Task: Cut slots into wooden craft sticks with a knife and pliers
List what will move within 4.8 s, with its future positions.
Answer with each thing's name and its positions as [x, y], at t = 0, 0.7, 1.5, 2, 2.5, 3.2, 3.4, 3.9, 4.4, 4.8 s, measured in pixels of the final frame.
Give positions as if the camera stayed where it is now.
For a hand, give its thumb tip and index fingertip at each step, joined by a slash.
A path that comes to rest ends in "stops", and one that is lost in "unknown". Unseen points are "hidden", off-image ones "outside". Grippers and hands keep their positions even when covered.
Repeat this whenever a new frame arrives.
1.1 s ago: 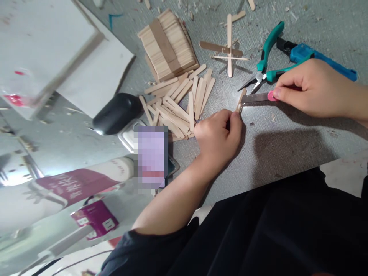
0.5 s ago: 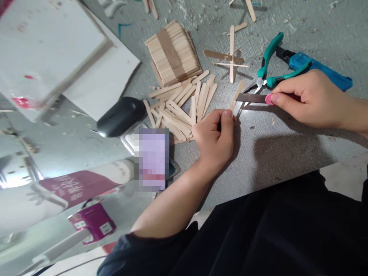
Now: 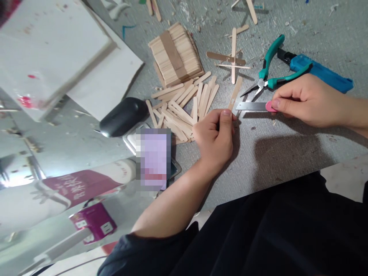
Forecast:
pink-handled knife: [269, 107] [269, 98] [270, 105] [273, 89] [270, 101] [268, 111] [268, 118] [290, 87] [286, 95] [283, 92]
slotted wooden craft stick: [234, 97] [236, 95] [234, 95] [239, 104] [257, 122] [260, 123] [259, 127] [261, 128] [268, 140] [272, 143]
left hand: [230, 105]/[235, 122] [231, 109]/[236, 122] [227, 113]/[235, 121] [230, 112]/[238, 129] [246, 124]/[244, 138] [259, 127]/[258, 127] [259, 128]/[258, 129] [258, 132]/[260, 136] [265, 142]/[262, 146] [266, 143]/[260, 147]
right hand: [259, 107]/[282, 116] [269, 97]/[285, 110] [269, 103]/[289, 117] [274, 92]/[280, 100] [261, 115]/[289, 116] [263, 121]/[280, 121] [264, 125]/[277, 125] [283, 95]/[279, 93] [283, 100]/[274, 94] [281, 98]/[274, 94]

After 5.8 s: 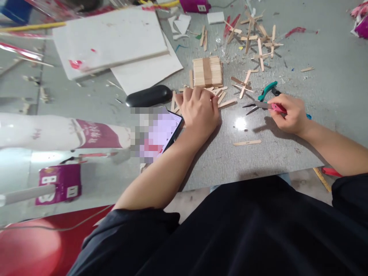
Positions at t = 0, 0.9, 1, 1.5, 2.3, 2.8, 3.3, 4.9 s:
pink-handled knife: [271, 107] [263, 114] [260, 118] [259, 120] [260, 122] [260, 120] [260, 120] [261, 128]
wooden craft stick: hidden [240, 109] [240, 108] [238, 108] [242, 111] [243, 111] [243, 110] [246, 126]
left hand: [220, 98]/[209, 102] [243, 117]/[239, 114] [242, 115]/[241, 115] [242, 113]/[235, 127] [244, 118]/[241, 130] [247, 122]/[246, 129] [251, 124]/[243, 132] [255, 133]/[244, 144]
right hand: [271, 112]/[267, 109] [260, 118]/[262, 122] [257, 121]/[262, 125] [255, 124]/[261, 127] [257, 126]/[261, 128] [257, 125]/[260, 127] [257, 126]/[260, 128] [255, 132]/[262, 132]

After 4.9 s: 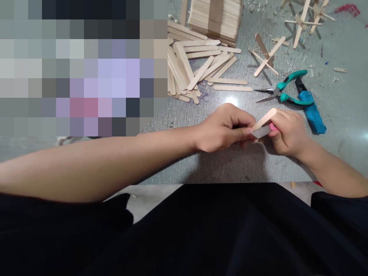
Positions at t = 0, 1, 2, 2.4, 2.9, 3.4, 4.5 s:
pink-handled knife: [270, 128] [267, 119] [277, 113] [272, 115] [271, 115] [271, 115] [262, 126]
wooden craft stick: [260, 123] [243, 111] [251, 122] [253, 119] [252, 120] stops
left hand: [272, 137]/[247, 145] [235, 115]/[241, 99] [241, 115]/[237, 122] [240, 112]/[240, 117] [239, 113]/[239, 119] [240, 112]/[238, 118] [239, 116]/[236, 122]
right hand: [267, 134]/[266, 132] [269, 121]/[269, 124] [275, 116]/[270, 118] [272, 116]/[271, 118] [271, 117]/[270, 119] [271, 117]/[270, 119] [265, 123]/[268, 125]

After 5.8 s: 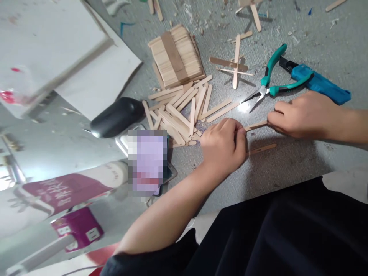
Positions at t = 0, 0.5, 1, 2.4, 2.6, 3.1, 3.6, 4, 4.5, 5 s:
right hand: [278, 116]/[279, 118] [277, 118]/[283, 122] [275, 119]/[278, 121] [281, 115]/[281, 117] [280, 116]/[280, 117] [282, 115]/[279, 119] [283, 114]/[280, 119] [284, 114]/[282, 120] [286, 115]/[287, 121] [291, 114]/[284, 122]

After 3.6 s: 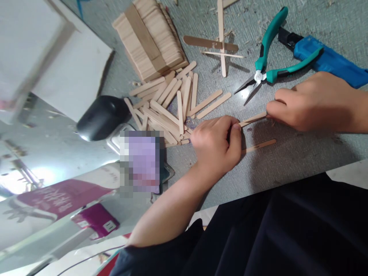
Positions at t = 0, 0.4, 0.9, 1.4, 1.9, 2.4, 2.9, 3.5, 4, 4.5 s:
pink-handled knife: [266, 116] [266, 116] [267, 116] [267, 116] [268, 117] [267, 117] [268, 116] [268, 116] [271, 110] [263, 110]
right hand: [285, 104]/[281, 110] [286, 105]/[283, 111] [288, 105]/[289, 111] [293, 104]/[286, 113] [298, 102]/[291, 113] [300, 103]/[292, 114] [301, 101]/[294, 112] [300, 101]/[295, 111] [280, 105]/[288, 105] [269, 107]/[275, 106]

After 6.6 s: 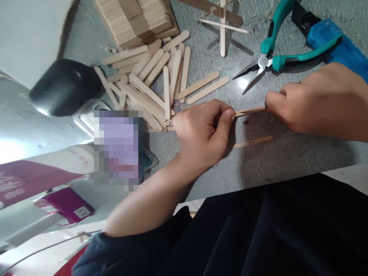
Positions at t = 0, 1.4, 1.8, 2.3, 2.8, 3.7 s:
pink-handled knife: [265, 108] [272, 107] [267, 110] stops
right hand: [290, 98]/[289, 110] [295, 102]/[300, 106] [286, 101]/[294, 109] [287, 98]/[290, 111] [282, 100]/[294, 113] [290, 96]/[294, 111]

